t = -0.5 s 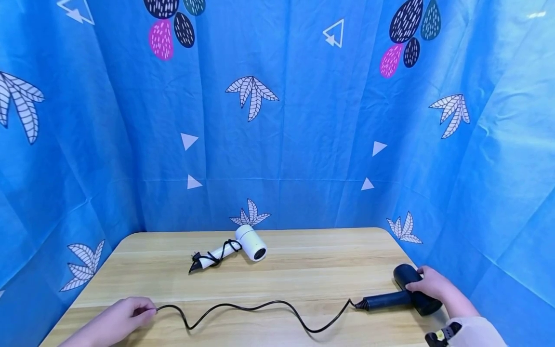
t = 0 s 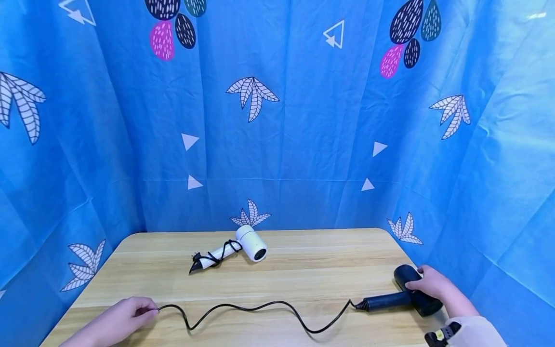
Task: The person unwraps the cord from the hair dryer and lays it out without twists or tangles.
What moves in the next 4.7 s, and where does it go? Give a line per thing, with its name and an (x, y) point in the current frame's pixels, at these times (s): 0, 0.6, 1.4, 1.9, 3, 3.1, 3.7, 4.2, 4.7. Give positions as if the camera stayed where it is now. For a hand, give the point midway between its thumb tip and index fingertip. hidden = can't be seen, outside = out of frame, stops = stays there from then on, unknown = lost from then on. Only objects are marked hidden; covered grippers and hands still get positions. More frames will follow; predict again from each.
left hand: (153, 316) (153, 312) (157, 302) (160, 298) (181, 283) (185, 282) (198, 273) (212, 264) (219, 257)

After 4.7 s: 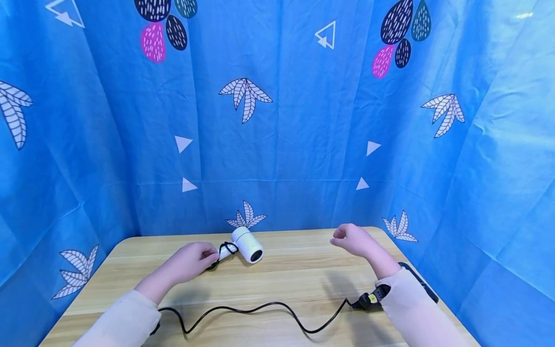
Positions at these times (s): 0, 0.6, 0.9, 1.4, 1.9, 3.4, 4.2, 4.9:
left hand: (214, 260) (222, 252) (226, 249) (231, 237) (226, 228) (208, 235) (203, 255) (202, 262)
right hand: (330, 241) (315, 238) (305, 237) (288, 235) (270, 234) (248, 239) (244, 243) (246, 247)

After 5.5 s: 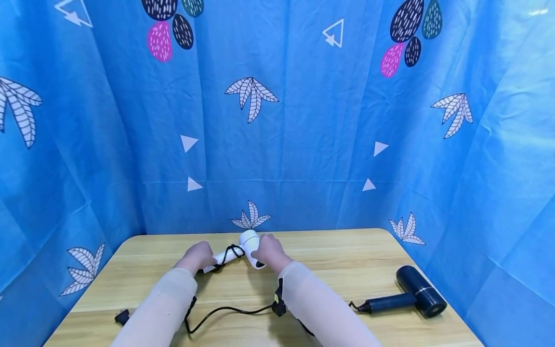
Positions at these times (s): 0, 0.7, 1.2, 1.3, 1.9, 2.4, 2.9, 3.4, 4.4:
white hair dryer with black cord: (244, 250) (246, 253) (246, 253) (246, 253) (246, 254) (247, 255) (248, 255) (250, 258) (254, 258)
left hand: (208, 263) (211, 265) (212, 264) (213, 264) (212, 268) (211, 271) (212, 274) (212, 276) (216, 276)

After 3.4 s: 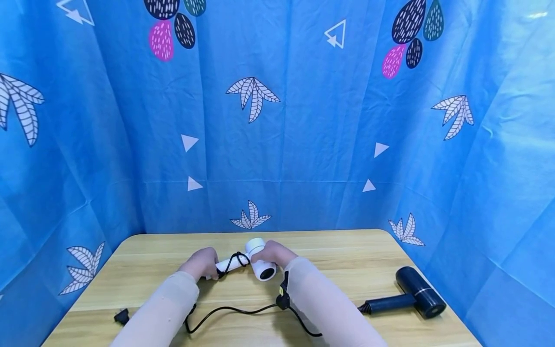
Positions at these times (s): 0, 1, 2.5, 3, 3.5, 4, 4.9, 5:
white hair dryer with black cord: (250, 258) (254, 258) (261, 250) (264, 248) (266, 245) (268, 243) (271, 238) (271, 238)
left hand: (212, 276) (216, 276) (222, 264) (224, 260) (227, 258) (230, 255) (233, 244) (234, 243)
right hand: (254, 260) (259, 260) (267, 252) (269, 250) (272, 248) (275, 245) (278, 241) (278, 242)

